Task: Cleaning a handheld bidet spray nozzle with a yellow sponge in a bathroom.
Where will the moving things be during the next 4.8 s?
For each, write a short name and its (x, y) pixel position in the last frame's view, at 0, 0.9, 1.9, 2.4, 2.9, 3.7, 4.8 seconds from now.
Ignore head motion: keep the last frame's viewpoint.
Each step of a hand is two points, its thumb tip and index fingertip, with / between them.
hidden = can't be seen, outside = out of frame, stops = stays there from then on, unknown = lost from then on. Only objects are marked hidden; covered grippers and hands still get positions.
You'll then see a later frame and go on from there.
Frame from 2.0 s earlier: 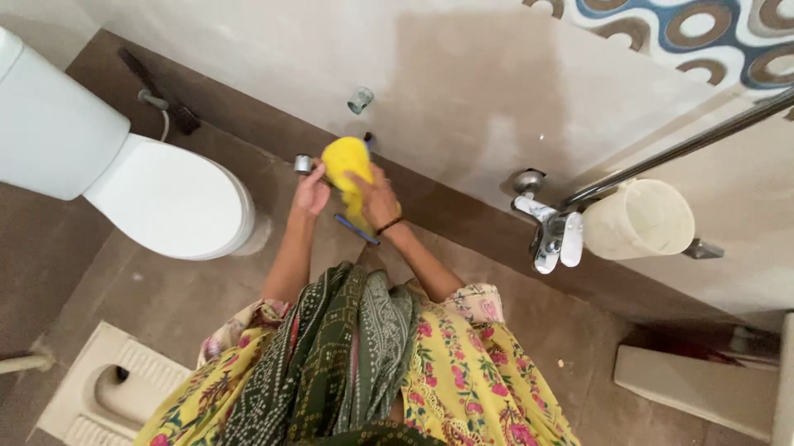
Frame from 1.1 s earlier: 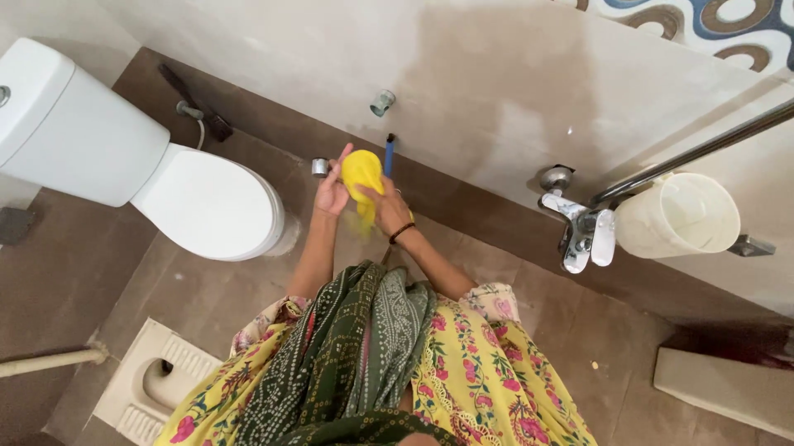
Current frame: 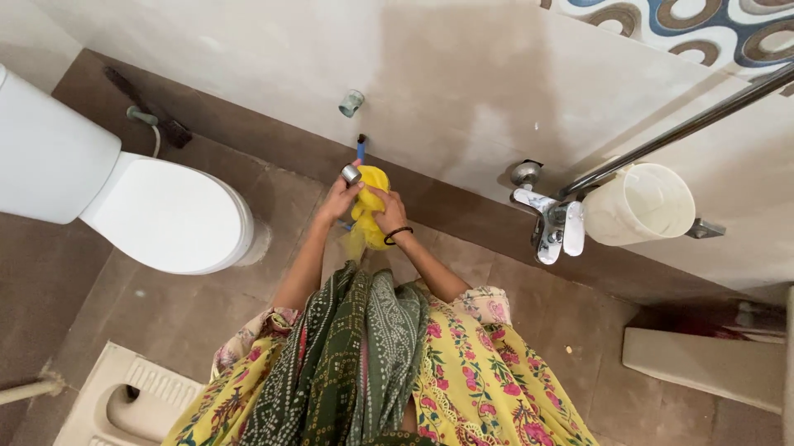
chrome handheld bidet sprayer: (352, 177) (331, 169) (330, 175) (320, 176) (333, 173) (342, 171) (348, 168)
yellow sponge with mesh: (370, 198) (372, 198) (376, 196) (372, 192) (376, 171) (379, 157) (375, 180)
left hand: (363, 182)/(360, 159) (336, 154)/(336, 167) (332, 159)/(334, 171) (319, 160)/(323, 163) (339, 164)/(336, 160) (351, 169)/(350, 165) (357, 173)/(345, 159)
right hand: (375, 212)/(370, 185) (380, 213)/(364, 189) (381, 206)/(377, 185) (380, 211)/(367, 187) (391, 193)/(376, 165) (382, 189)/(368, 157) (385, 192)/(373, 165)

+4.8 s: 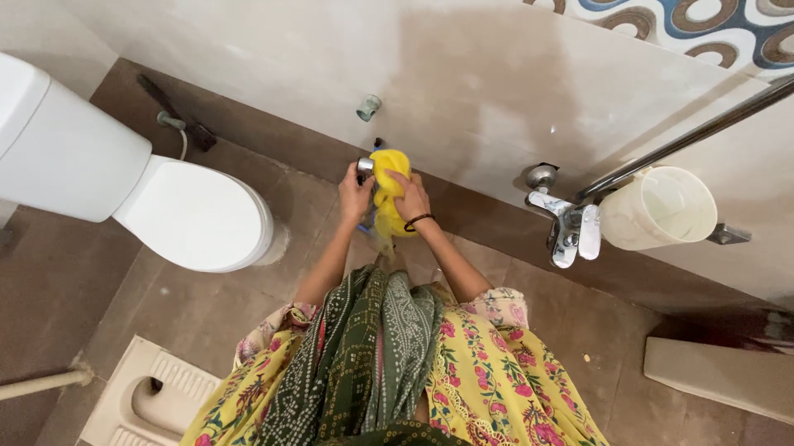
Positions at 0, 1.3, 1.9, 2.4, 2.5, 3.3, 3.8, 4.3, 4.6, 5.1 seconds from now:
chrome handheld bidet sprayer: (365, 172) (358, 176) (357, 172) (347, 171) (344, 172) (355, 174) (367, 181) (375, 184) (382, 188) (366, 180)
yellow sponge with mesh: (391, 183) (388, 207) (392, 202) (392, 205) (403, 207) (416, 199) (382, 206) (392, 200) (399, 203) (389, 207)
left hand: (374, 177)/(362, 163) (369, 171)/(363, 157) (365, 164)/(362, 152) (355, 164)/(350, 156) (350, 164)/(345, 161) (362, 167)/(359, 165) (380, 184)/(381, 177) (386, 191)/(389, 179) (397, 198)/(398, 190) (378, 181)/(376, 177)
right hand: (401, 195)/(389, 169) (395, 215)/(383, 193) (399, 209)/(387, 184) (400, 212)/(390, 190) (408, 207)/(408, 186) (424, 193)/(431, 181) (381, 178)/(381, 174) (392, 188)/(398, 172) (396, 188)/(397, 180) (391, 201)/(397, 181)

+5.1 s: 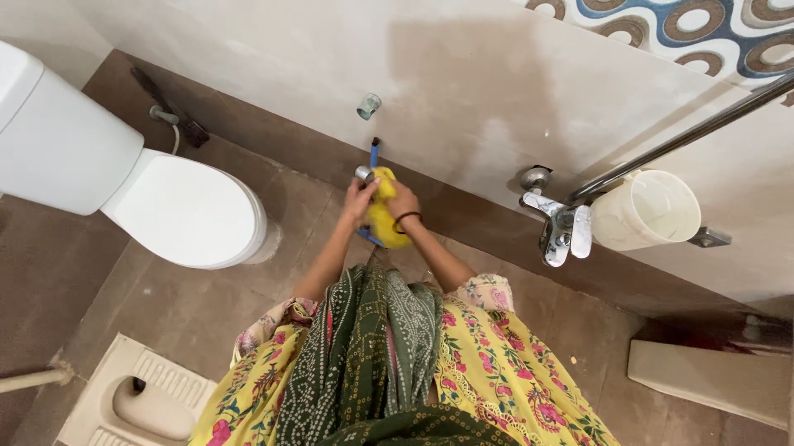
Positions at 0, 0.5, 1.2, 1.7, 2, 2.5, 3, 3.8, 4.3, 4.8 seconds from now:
chrome handheld bidet sprayer: (365, 177) (336, 173) (311, 190) (314, 191) (311, 192) (311, 191) (316, 185) (319, 179) stops
yellow sponge with mesh: (386, 204) (360, 192) (361, 196) (343, 185) (375, 192) (380, 201) (364, 205) (375, 202) (379, 200) (364, 196)
left hand: (377, 178)/(374, 174) (345, 166)/(346, 169) (297, 174)/(313, 181) (312, 170)/(328, 172) (300, 176)/(311, 187) (306, 179)/(308, 185) (313, 177)/(314, 175) (310, 170)/(311, 171) (308, 170)/(314, 166) (312, 168)/(321, 172)
right hand: (389, 199)/(394, 179) (370, 196)/(364, 175) (368, 197)/(366, 178) (357, 197)/(346, 179) (373, 199)/(372, 180) (379, 202)/(377, 186) (367, 208)/(359, 188) (377, 208)/(365, 190) (384, 211)/(372, 191) (363, 205)/(357, 188)

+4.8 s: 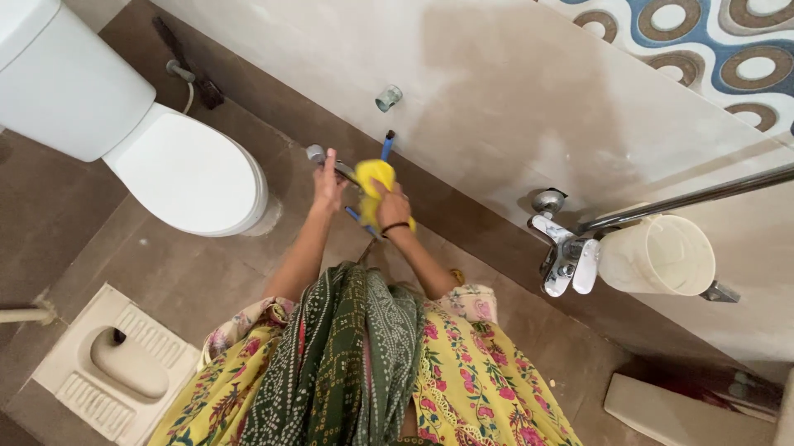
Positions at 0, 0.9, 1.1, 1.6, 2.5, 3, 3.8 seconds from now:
chrome handheld bidet sprayer: (335, 164) (325, 175) (318, 178) (328, 182) (364, 165) stops
yellow sponge with mesh: (376, 187) (393, 189) (354, 186) (361, 183) (390, 174) (377, 157) (382, 172)
left hand: (329, 150)/(337, 156) (305, 156)/(330, 172) (306, 157)/(335, 170) (336, 162)/(351, 168) (370, 172)/(365, 171) (361, 175)/(356, 167) (369, 185)/(363, 174)
right hand: (374, 196)/(371, 178) (393, 200)/(382, 183) (368, 205)/(353, 183) (370, 201)/(358, 178) (399, 183)/(391, 155) (385, 174)/(370, 148) (388, 192)/(378, 159)

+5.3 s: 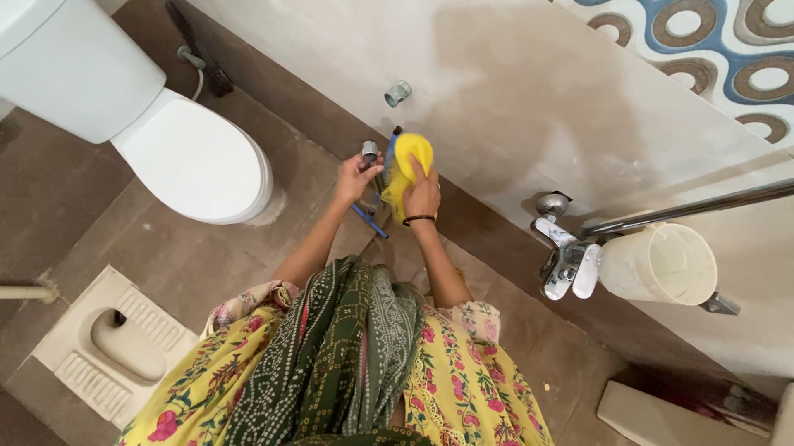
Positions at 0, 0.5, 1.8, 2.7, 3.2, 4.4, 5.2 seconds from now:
chrome handheld bidet sprayer: (371, 160) (368, 156) (370, 164) (347, 151) (342, 165) (346, 177) (319, 169)
yellow sponge with mesh: (408, 168) (391, 162) (392, 161) (381, 174) (396, 183) (402, 200) (387, 218)
left hand: (381, 167)/(380, 156) (381, 171)/(375, 159) (385, 167)/(377, 151) (359, 140)/(353, 155) (329, 145)/(334, 158) (338, 158)/(349, 170) (310, 158)/(315, 162)
right hand: (413, 184)/(413, 153) (399, 187)/(387, 154) (403, 187)/(393, 155) (388, 192)/(376, 166) (387, 198)/(389, 178) (403, 205)/(401, 186) (390, 201)/(399, 191)

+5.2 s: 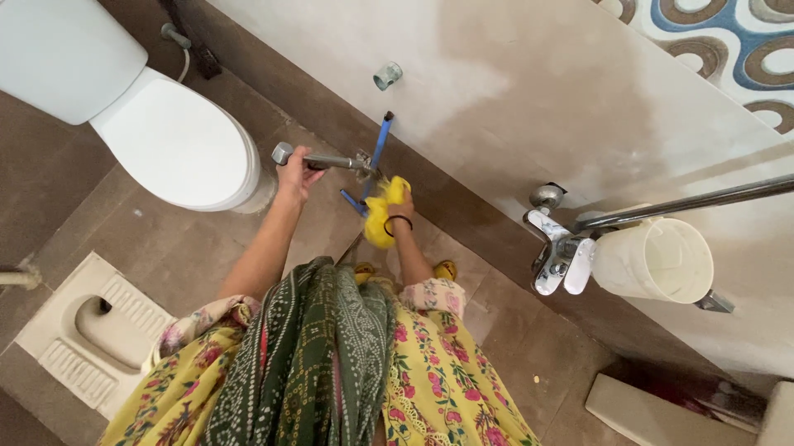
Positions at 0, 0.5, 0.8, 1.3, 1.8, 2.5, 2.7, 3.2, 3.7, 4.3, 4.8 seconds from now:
chrome handheld bidet sprayer: (315, 159) (294, 161) (294, 159) (264, 136) (269, 180) (257, 173) (255, 175) (270, 160) (256, 161) (340, 109) (361, 106)
yellow sponge with mesh: (386, 208) (351, 193) (334, 192) (321, 211) (354, 195) (311, 200) (326, 208) (333, 201) (375, 234) (404, 229) (369, 170)
left hand: (306, 148)/(311, 151) (287, 148)/(289, 152) (285, 146)/(288, 155) (253, 122)/(258, 129) (258, 167)/(259, 167) (248, 164)/(251, 163) (248, 163)/(253, 165) (261, 147)/(266, 150) (242, 151)/(252, 151) (346, 119)/(351, 101) (372, 115)/(370, 112)
right hand: (388, 191)/(398, 181) (355, 189)/(360, 167) (338, 189)/(350, 171) (332, 195)/(319, 197) (345, 166)/(336, 162) (319, 196)/(321, 171) (333, 201)/(338, 176) (332, 189)/(344, 161) (381, 210)/(391, 182) (411, 213)/(417, 195) (374, 173)/(385, 140)

